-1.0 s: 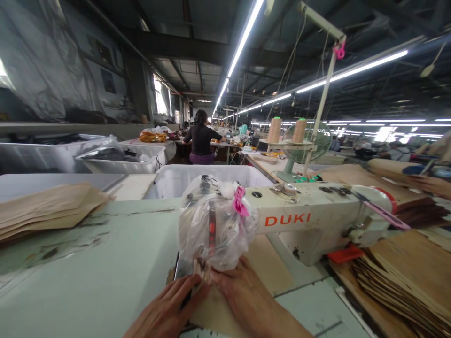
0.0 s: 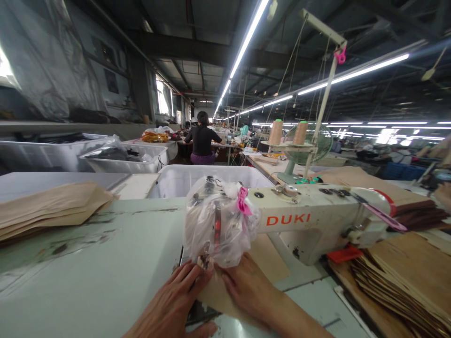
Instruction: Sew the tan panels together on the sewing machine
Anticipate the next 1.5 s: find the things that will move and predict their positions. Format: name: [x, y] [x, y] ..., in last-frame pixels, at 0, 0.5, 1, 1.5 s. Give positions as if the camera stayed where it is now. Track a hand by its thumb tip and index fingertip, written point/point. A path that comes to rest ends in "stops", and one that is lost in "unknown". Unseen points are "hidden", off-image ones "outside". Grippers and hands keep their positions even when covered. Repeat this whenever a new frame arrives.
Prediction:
tan panel with zipper: [250, 274] [265, 303] [277, 299] [271, 295]
left hand: [209, 324]/[217, 271] [196, 309]/[207, 278] [206, 325]/[213, 274] [206, 318]/[213, 269]
right hand: [223, 270]/[210, 255] [224, 285]/[219, 264] [214, 296]/[208, 266] [214, 290]/[207, 262]

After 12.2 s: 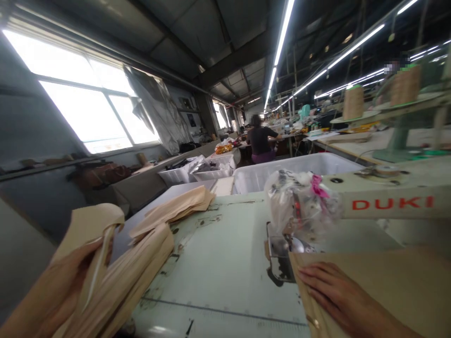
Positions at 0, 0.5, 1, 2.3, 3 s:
tan panel with zipper: [381, 291] [432, 324] [424, 317] [409, 329] [409, 320]
tan panel with folded edge: hidden [264, 261] [265, 276] [249, 286] [251, 276]
right hand: [309, 289]/[295, 277] [315, 304]/[300, 284] [312, 305]/[303, 293] [312, 305]/[295, 273] [321, 287]/[301, 275]

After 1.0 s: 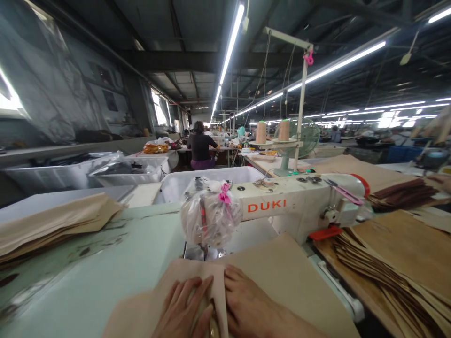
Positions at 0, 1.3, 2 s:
tan panel with zipper: [282, 286] [273, 302] [273, 294]
tan panel with folded edge: [169, 305] [141, 331] [147, 314]
left hand: [201, 319]/[211, 282] [196, 328]/[205, 283] [195, 317]/[205, 280]
right hand: [214, 316]/[208, 306] [212, 317]/[203, 287] [223, 293]/[207, 287]

